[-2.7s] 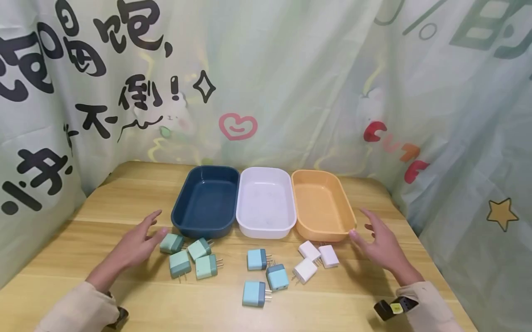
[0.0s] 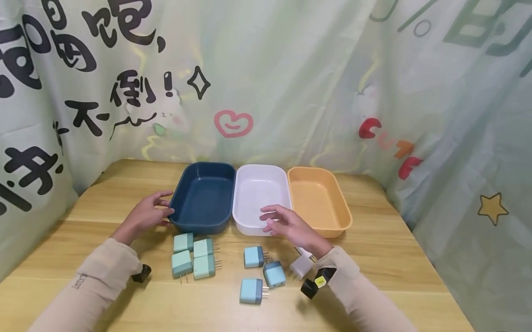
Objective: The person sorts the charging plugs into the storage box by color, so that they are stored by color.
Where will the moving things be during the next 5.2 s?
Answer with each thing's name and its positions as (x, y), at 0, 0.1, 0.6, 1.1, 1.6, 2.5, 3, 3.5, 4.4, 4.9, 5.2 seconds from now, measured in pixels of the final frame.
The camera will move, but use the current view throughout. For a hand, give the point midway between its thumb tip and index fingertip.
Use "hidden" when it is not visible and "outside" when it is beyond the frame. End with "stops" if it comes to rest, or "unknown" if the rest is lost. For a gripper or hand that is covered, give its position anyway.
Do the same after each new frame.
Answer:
right hand: (268, 217) (265, 217) (249, 223) (233, 229) (220, 238) (209, 247) (210, 250) (209, 255) (210, 247) stops

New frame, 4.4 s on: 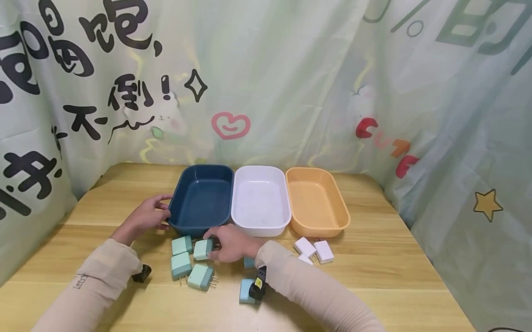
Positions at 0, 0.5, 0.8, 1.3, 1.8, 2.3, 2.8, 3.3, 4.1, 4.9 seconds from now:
mint green charging plug: (203, 249) (204, 250) (204, 246) (203, 236) (201, 224) (205, 219) (204, 213) (202, 207) (196, 200) (194, 198)
right hand: (209, 248) (211, 250) (211, 246) (210, 236) (208, 227) (212, 221) (211, 213) (208, 208) (202, 201) (201, 198)

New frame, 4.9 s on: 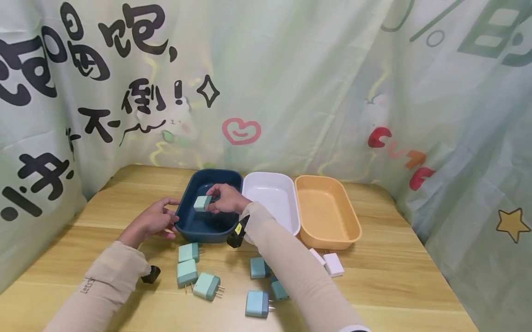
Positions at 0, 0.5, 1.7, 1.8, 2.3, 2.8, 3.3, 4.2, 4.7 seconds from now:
right hand: (209, 204) (209, 204) (216, 211) (216, 214) (217, 234) (216, 257) (213, 276) (212, 291) (214, 289)

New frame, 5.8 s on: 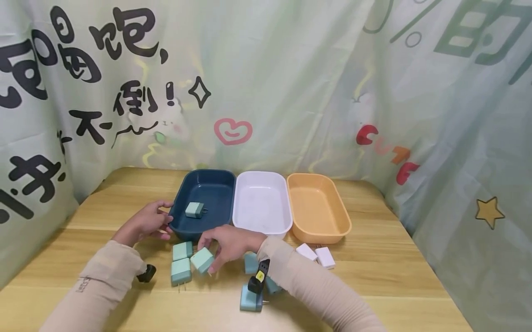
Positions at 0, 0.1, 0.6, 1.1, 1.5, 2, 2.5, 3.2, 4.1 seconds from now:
mint green charging plug: (202, 260) (202, 259) (203, 249) (203, 236) (199, 228) (201, 217) (203, 208) (207, 200) (211, 198)
right hand: (207, 264) (207, 263) (207, 252) (206, 238) (204, 230) (205, 219) (206, 210) (211, 201) (216, 199)

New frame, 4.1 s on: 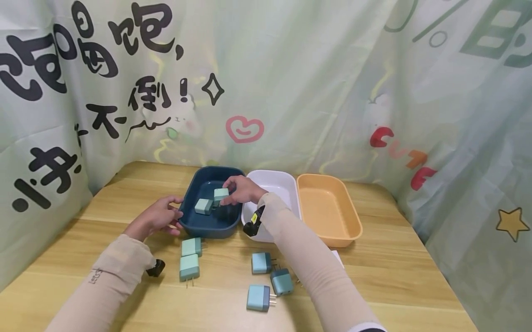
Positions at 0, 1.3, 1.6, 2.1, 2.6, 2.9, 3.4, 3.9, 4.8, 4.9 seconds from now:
mint green charging plug: (221, 196) (229, 210) stops
right hand: (226, 197) (222, 202) (220, 207) (210, 219) (199, 240) (194, 252) (194, 260) (194, 265) (189, 278) (188, 278)

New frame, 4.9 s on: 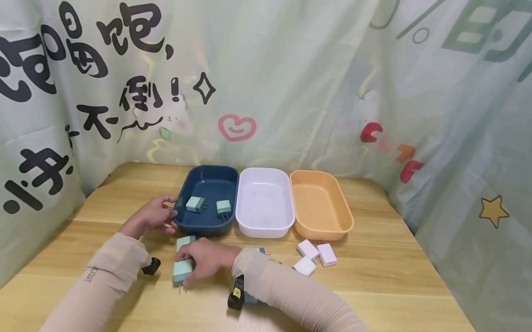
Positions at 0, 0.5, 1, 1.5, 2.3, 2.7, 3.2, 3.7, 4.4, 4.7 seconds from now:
mint green charging plug: (182, 272) (185, 263) (187, 251) (190, 237) (193, 219) (195, 213) (200, 209) (202, 210) (199, 218) (201, 218)
right hand: (183, 275) (187, 265) (188, 254) (192, 239) (194, 220) (196, 213) (201, 210) stops

